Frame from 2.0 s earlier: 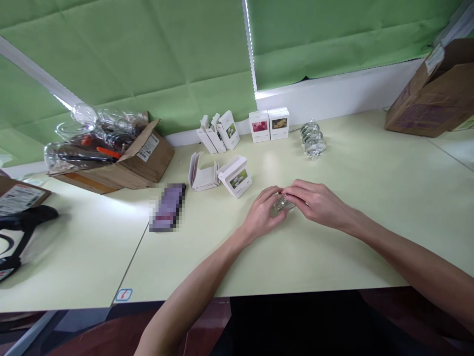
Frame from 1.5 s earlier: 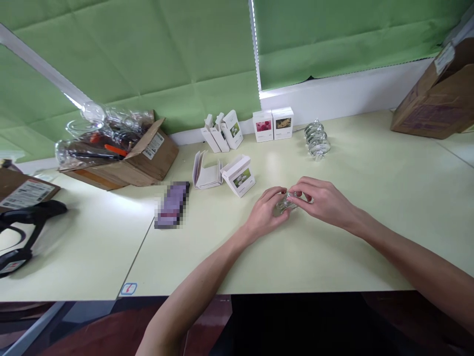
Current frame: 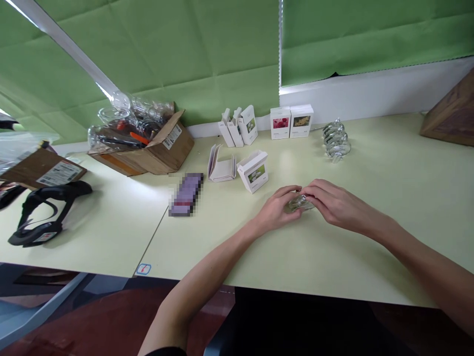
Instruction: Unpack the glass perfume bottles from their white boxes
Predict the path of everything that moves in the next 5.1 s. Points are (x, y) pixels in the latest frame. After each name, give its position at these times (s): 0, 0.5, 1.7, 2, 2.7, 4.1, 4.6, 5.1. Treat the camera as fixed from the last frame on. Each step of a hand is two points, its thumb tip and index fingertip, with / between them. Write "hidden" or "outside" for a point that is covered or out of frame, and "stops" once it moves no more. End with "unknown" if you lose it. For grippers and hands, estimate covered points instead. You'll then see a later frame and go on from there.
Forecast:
small metal spray nozzle: hidden hidden hidden hidden hidden (305, 189) (315, 214) (310, 216)
right hand: (310, 200)/(300, 201) (311, 198)/(300, 199) (310, 198)/(300, 203) (309, 196)/(300, 201) (306, 199)/(301, 192) (307, 185)/(310, 197) (315, 214)/(315, 222) (310, 217)/(318, 224)

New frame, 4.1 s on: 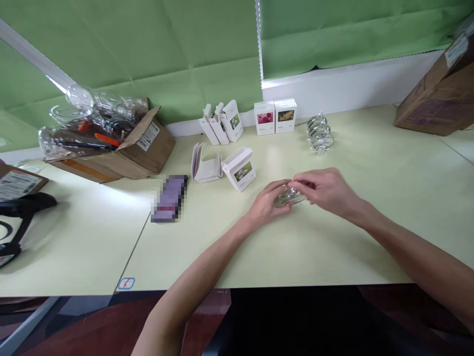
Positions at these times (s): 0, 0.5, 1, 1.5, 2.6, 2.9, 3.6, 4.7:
clear glass perfume bottle: (290, 196) (290, 195) (289, 196) (292, 193) (327, 154) stops
small metal spray nozzle: (291, 184) (303, 208) (298, 210) (298, 207) (298, 207) (298, 207) (298, 196) (305, 178)
silver bottle cap: hidden hidden hidden (284, 185) (286, 168) (286, 165) (288, 169) (299, 176)
left hand: (290, 203)/(293, 192) (290, 202)/(292, 192) (292, 202)/(292, 191) (294, 204)/(291, 192) (283, 181)/(283, 172) (286, 174)/(286, 163) (287, 173)/(291, 168) (303, 180)/(299, 170)
right hand: (293, 180)/(296, 191) (303, 208)/(303, 216) (298, 211)/(306, 217) (296, 198)/(291, 190) (331, 158)/(328, 153) (335, 156)/(334, 147) (303, 195)/(299, 200) (304, 181)/(299, 177)

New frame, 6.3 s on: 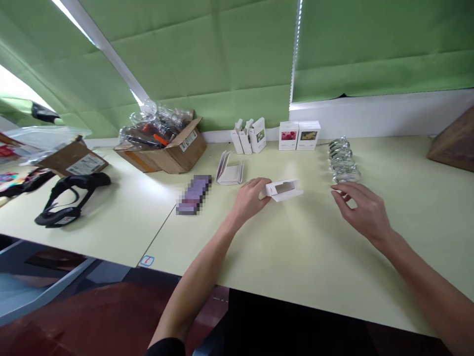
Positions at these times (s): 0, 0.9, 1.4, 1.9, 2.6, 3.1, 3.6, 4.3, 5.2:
white box with green picture: (281, 191) (283, 198) (280, 181) stops
white folded cardboard insert: (287, 188) (312, 202) (343, 192) (327, 197) (322, 214) (301, 187) (309, 183) (302, 176) (239, 157)
left hand: (268, 194)/(271, 184) (276, 199)/(282, 190) (281, 196)/(274, 187) (280, 193)/(269, 176) (292, 209)/(297, 208) (277, 198)/(268, 190) (300, 211)/(292, 180) (298, 211)/(286, 175) (245, 171)/(233, 156)
right hand: (335, 194)/(331, 190) (340, 202)/(336, 201) (368, 181)/(364, 181) (350, 189)/(345, 187) (334, 209)/(324, 192) (330, 210)/(319, 195) (337, 202)/(331, 183) (341, 193)/(334, 183) (344, 195)/(336, 189)

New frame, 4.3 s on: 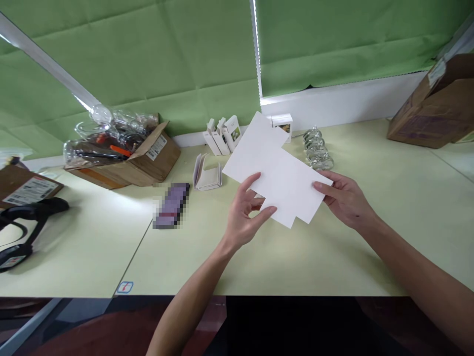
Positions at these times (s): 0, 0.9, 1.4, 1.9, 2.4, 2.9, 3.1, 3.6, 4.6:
white folded cardboard insert: (276, 172) (213, 159) (185, 161) (195, 162) (197, 171) (200, 169) (200, 168) (202, 166) (198, 169)
left hand: (274, 207)/(259, 174) (221, 174)/(206, 160) (192, 175)/(177, 162) (187, 178)/(187, 160) (190, 180)/(188, 165) (198, 178)/(192, 168) (201, 176)/(197, 176) (197, 180)/(202, 174) (198, 179)/(192, 172)
right hand: (313, 184)/(307, 174) (316, 185)/(309, 180) (317, 187)/(311, 180) (315, 188)/(310, 183) (316, 189)/(310, 184) (316, 189)/(308, 184) (315, 189)/(309, 185) stops

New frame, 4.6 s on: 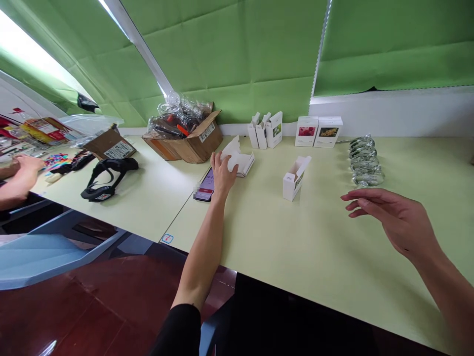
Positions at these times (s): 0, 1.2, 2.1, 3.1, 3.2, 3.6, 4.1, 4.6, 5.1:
white box with green picture: (295, 181) (282, 140) (277, 131) stops
white box with pink picture: (307, 132) (307, 132) (307, 132) (306, 168) (309, 181) (316, 205) (315, 212) (319, 214) (322, 216)
left hand: (235, 166)/(232, 159) (283, 154)/(277, 155) (299, 144)/(297, 140) (302, 169)/(306, 161) (308, 180)/(309, 170) (327, 220)/(321, 190) (327, 239)/(319, 197) (330, 236)/(317, 202) (335, 239)/(324, 203)
right hand: (359, 199)/(350, 198) (335, 210)/(326, 213) (335, 216)/(325, 223) (336, 214)/(326, 217) (338, 212)/(325, 207) (323, 218)/(326, 187) (327, 215)/(319, 193) (328, 213)/(322, 228) (326, 214)/(316, 220)

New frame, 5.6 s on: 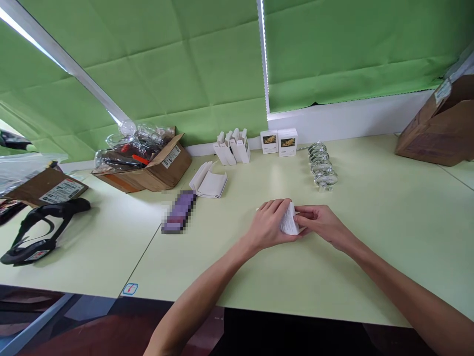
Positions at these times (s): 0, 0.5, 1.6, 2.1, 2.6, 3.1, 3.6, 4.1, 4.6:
white box with pink picture: (288, 220) (288, 218) (281, 208) (281, 210) (280, 214) (281, 216) (281, 219) (283, 228) (285, 230)
left hand: (300, 235)/(295, 204) (298, 235)/(297, 205) (294, 221)/(281, 193) (294, 224)/(283, 191) (294, 228)/(284, 198) (295, 233)/(288, 201) (295, 236)/(291, 203) (295, 238)/(299, 213) (300, 244)/(299, 215)
right hand: (293, 218)/(285, 217) (299, 221)/(289, 220) (298, 216)/(285, 205) (294, 221)/(284, 213) (296, 218)/(288, 218) (295, 220)/(286, 212) (293, 224)/(287, 209) (293, 226)/(287, 226) (292, 227)/(286, 230)

